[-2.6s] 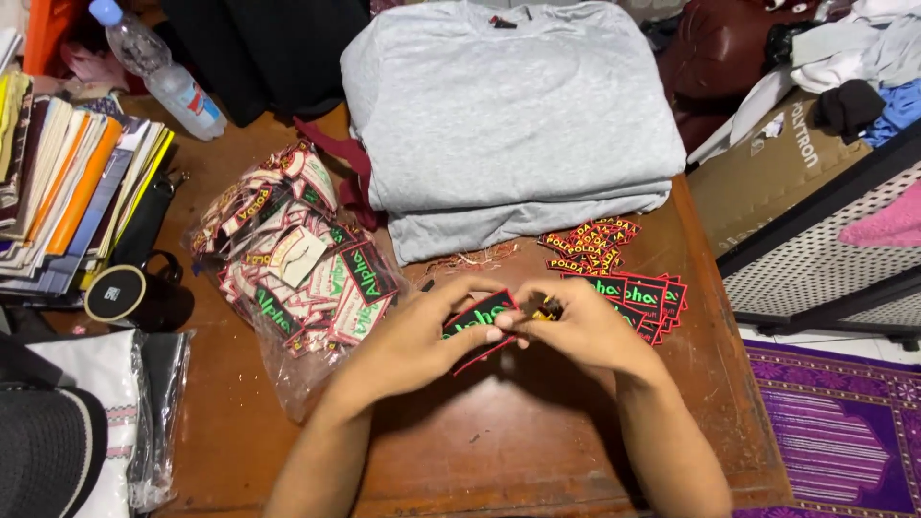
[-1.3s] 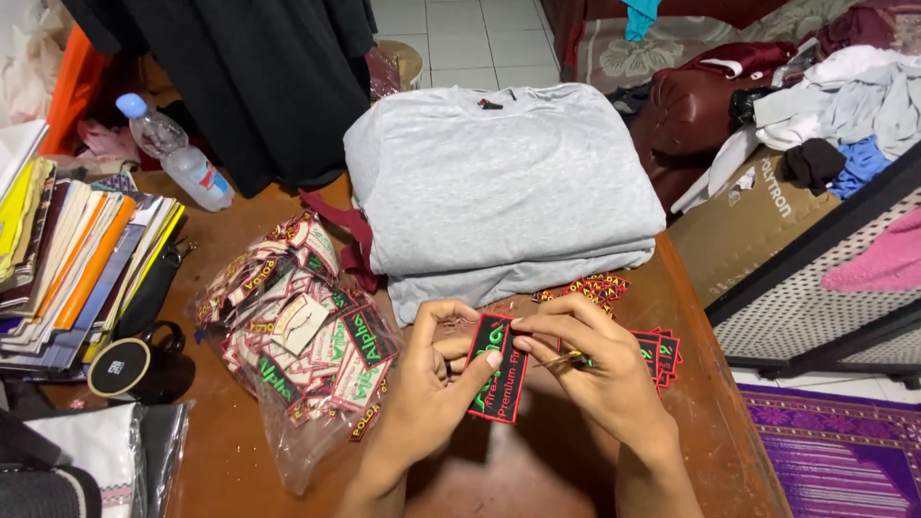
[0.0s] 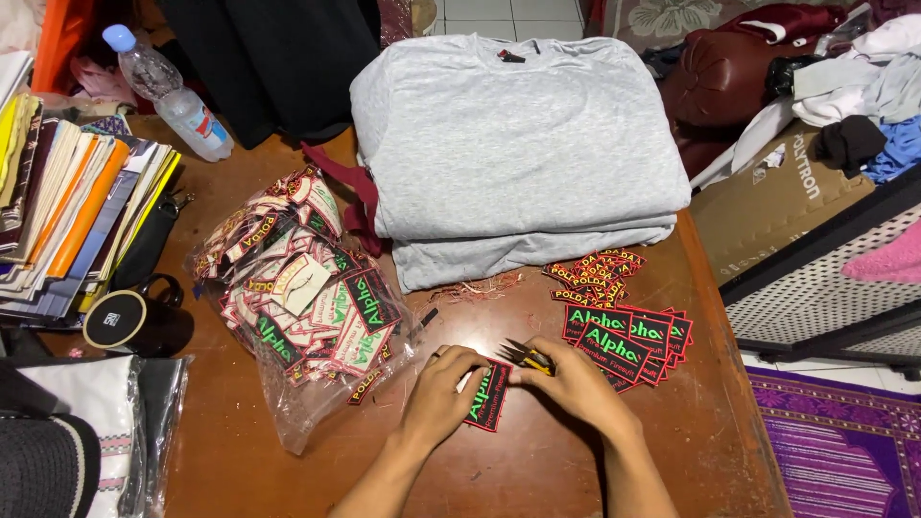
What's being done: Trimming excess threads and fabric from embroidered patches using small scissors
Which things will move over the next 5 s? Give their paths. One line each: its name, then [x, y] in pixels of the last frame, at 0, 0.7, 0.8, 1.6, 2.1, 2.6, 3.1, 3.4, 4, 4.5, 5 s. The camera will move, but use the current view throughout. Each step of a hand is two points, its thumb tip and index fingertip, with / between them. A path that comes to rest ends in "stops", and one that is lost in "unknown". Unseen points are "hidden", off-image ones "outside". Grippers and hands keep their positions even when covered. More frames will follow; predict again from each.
yellow and black thread snips: [528, 358] [526, 360] [526, 363] [520, 362] [517, 366] [521, 359] [525, 350] [517, 382] [503, 388] [522, 358] [523, 371]
left hand: [483, 371]/[487, 366] [481, 368]/[483, 366] [482, 368]/[483, 365] [483, 368]/[482, 365] [483, 369]/[483, 366] [481, 364]/[480, 361] [477, 364]/[464, 377] [482, 376]/[486, 364] [489, 379]/[487, 379] stops
right hand: [506, 376]/[529, 376] [522, 376]/[514, 358] [520, 378]/[513, 363] [517, 377]/[510, 364] [515, 380]/[508, 368] [519, 371]/[512, 361] [532, 354]/[522, 340] [513, 377]/[504, 362] [492, 387]/[490, 378] [530, 366]/[522, 348] [523, 382]/[513, 366]

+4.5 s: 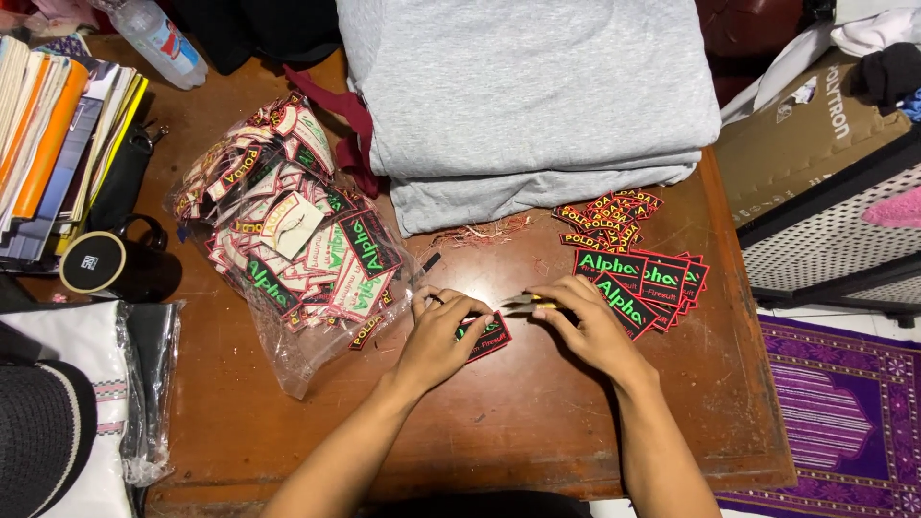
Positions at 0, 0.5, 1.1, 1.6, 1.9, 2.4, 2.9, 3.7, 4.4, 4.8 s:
black Alpha patch with red border: [476, 338] [474, 338] [470, 338] [469, 338] [474, 326] [479, 306] [480, 308] [482, 310] [479, 334] [480, 332]
yellow and black thread snips: [528, 304] [528, 317] [532, 313] [519, 320] [528, 309] [543, 288] [538, 317] [543, 319] [532, 338] [532, 332]
left hand: [489, 320]/[490, 315] [493, 322]/[493, 319] [492, 322]/[490, 322] [492, 321]/[490, 321] [474, 303]/[471, 308] [464, 299]/[476, 280] [494, 326]/[480, 291] [492, 330]/[484, 296] [496, 331]/[496, 327] [495, 324]/[497, 322]
right hand: [536, 312]/[528, 294] [529, 328]/[518, 313] [533, 324]/[523, 311] [522, 332]/[509, 319] [529, 320]/[520, 305] [557, 289]/[543, 289] [516, 317]/[517, 301] [520, 317]/[523, 314] [498, 330]/[498, 329] [506, 327]/[503, 321]

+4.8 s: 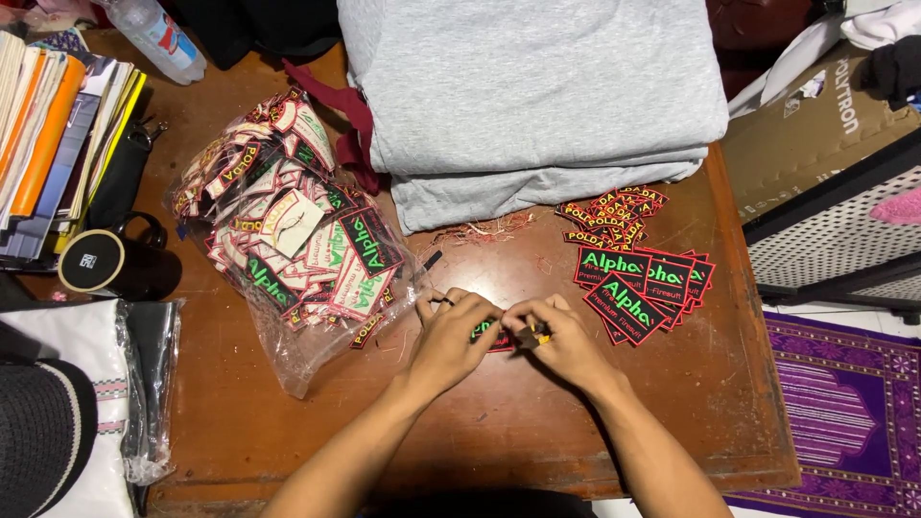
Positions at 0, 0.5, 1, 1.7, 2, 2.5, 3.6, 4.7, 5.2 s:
yellow and black thread snips: [535, 332] [535, 306] [530, 318] [530, 320] [529, 319] [532, 319] [526, 313] stops
right hand: [509, 328]/[506, 322] [541, 316]/[533, 294] [531, 333]/[523, 310] [529, 333]/[526, 313] [527, 332]/[524, 317] [531, 328]/[526, 318] stops

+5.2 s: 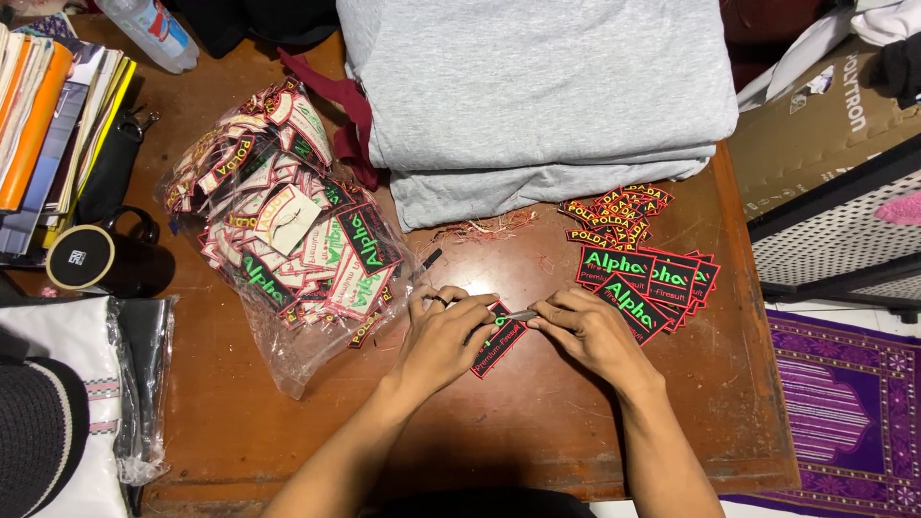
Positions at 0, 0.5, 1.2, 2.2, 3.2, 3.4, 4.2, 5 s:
black Alpha patch with red border: [492, 341] [492, 341] [491, 341] [485, 335] [481, 327] [481, 328] [485, 316] [500, 336]
yellow and black thread snips: [527, 315] [527, 315] [525, 314] [530, 315] [528, 317] [530, 305] [546, 320] [575, 314]
left hand: [492, 327]/[489, 326] [493, 327]/[489, 327] [493, 327]/[488, 326] [487, 325]/[490, 326] [483, 318]/[496, 315] [482, 317]/[490, 295] [490, 314]/[487, 294] [497, 330]/[501, 319]
right hand: [533, 324]/[526, 314] [533, 324]/[525, 313] [531, 323]/[523, 313] [534, 325]/[530, 320] [529, 329]/[521, 316] [538, 314]/[529, 300] [525, 324]/[519, 313] [545, 289]/[534, 326]

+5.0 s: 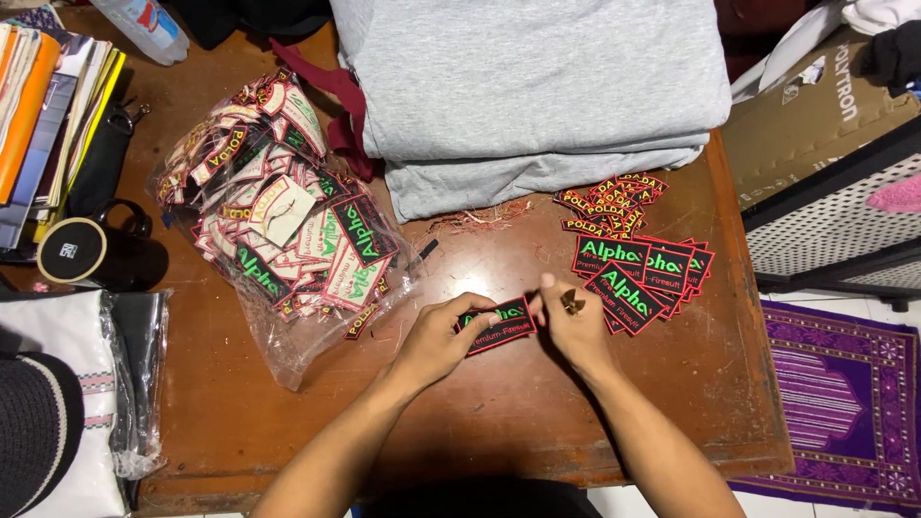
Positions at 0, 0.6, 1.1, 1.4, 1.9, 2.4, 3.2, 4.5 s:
black Alpha patch with red border: [497, 325] [496, 332] [503, 320] [508, 316] [519, 308] [518, 307] [528, 294] [466, 325]
yellow and black thread snips: [570, 302] [541, 315] [553, 307] [556, 305] [567, 296] [569, 296] [583, 295] [531, 302]
left hand: [493, 319]/[497, 309] [492, 320]/[495, 319] [462, 286]/[478, 285] [491, 304]/[497, 297] [476, 323]/[503, 303] [478, 296]/[483, 309] [477, 291]/[485, 304] [484, 308]/[479, 294]
right hand: [541, 279]/[530, 315] [502, 306]/[506, 299] [523, 294]/[525, 308] [527, 286]/[526, 299] [540, 278]/[540, 294] [539, 277]/[539, 293] [558, 269]/[552, 282] [513, 308]/[502, 285]

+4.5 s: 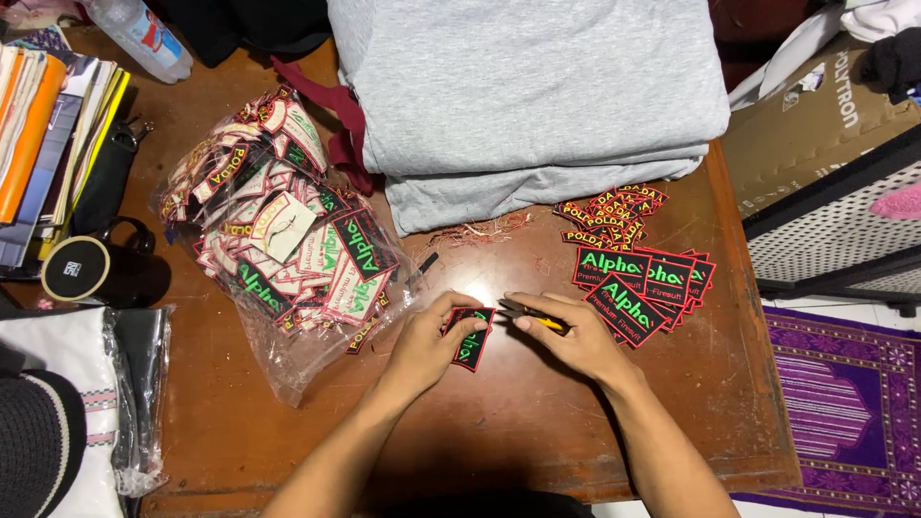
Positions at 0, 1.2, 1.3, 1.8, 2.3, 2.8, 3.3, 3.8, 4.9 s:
black Alpha patch with red border: [468, 338] [475, 351] [475, 351] [473, 348] [472, 346] [475, 351] stops
yellow and black thread snips: [532, 315] [519, 325] [519, 325] [519, 322] [527, 322] [525, 325] [521, 326] stops
left hand: [485, 321]/[480, 307] [491, 333]/[493, 326] [492, 334]/[493, 325] [490, 329]/[492, 322] [490, 326]/[492, 320] [494, 330]/[496, 324] stops

